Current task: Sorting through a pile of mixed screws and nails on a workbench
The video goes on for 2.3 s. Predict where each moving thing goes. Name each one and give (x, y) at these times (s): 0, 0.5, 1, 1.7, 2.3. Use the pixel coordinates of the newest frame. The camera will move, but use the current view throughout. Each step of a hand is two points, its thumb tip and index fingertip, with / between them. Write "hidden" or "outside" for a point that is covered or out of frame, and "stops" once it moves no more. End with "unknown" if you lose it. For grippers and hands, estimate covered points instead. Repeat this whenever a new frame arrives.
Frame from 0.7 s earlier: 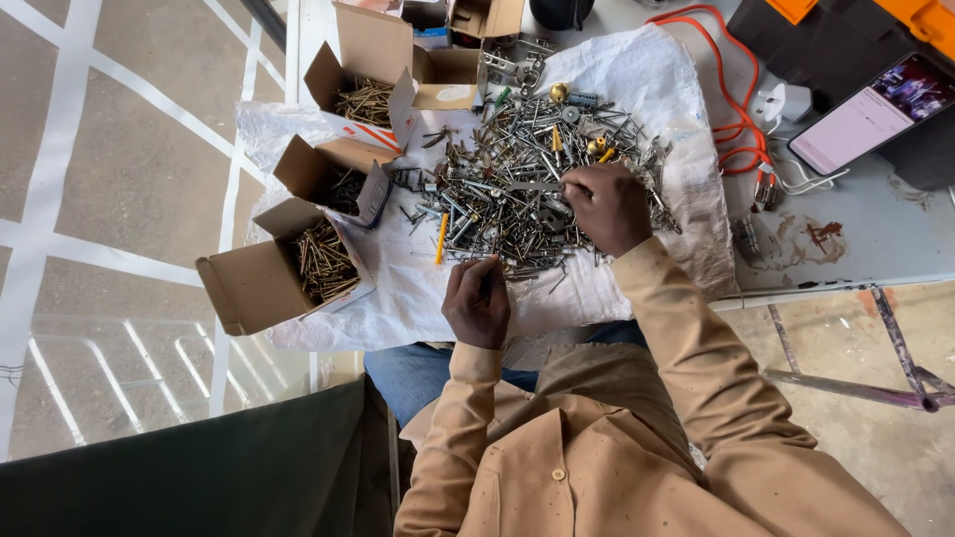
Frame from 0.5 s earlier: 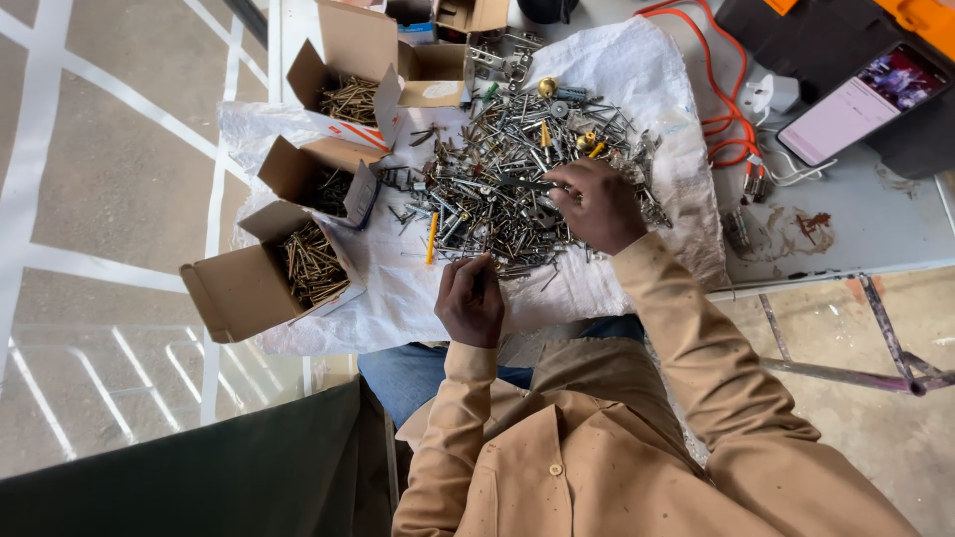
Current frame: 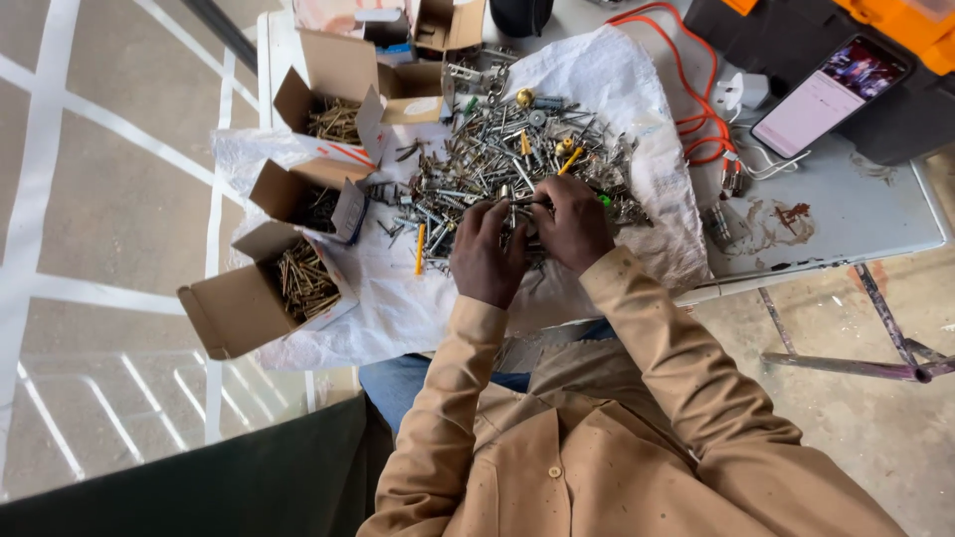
thin black rod-shaped tool: (527, 201) (645, 178) (622, 171) stops
left hand: (525, 224)/(507, 202) (523, 238)/(507, 224) (451, 216)/(448, 206) (485, 255)/(477, 251) (477, 258)/(475, 256)
right hand: (534, 207)/(535, 197) (632, 176)/(637, 171) (624, 187)/(625, 181) (546, 225)/(546, 215) (553, 226)/(555, 221)

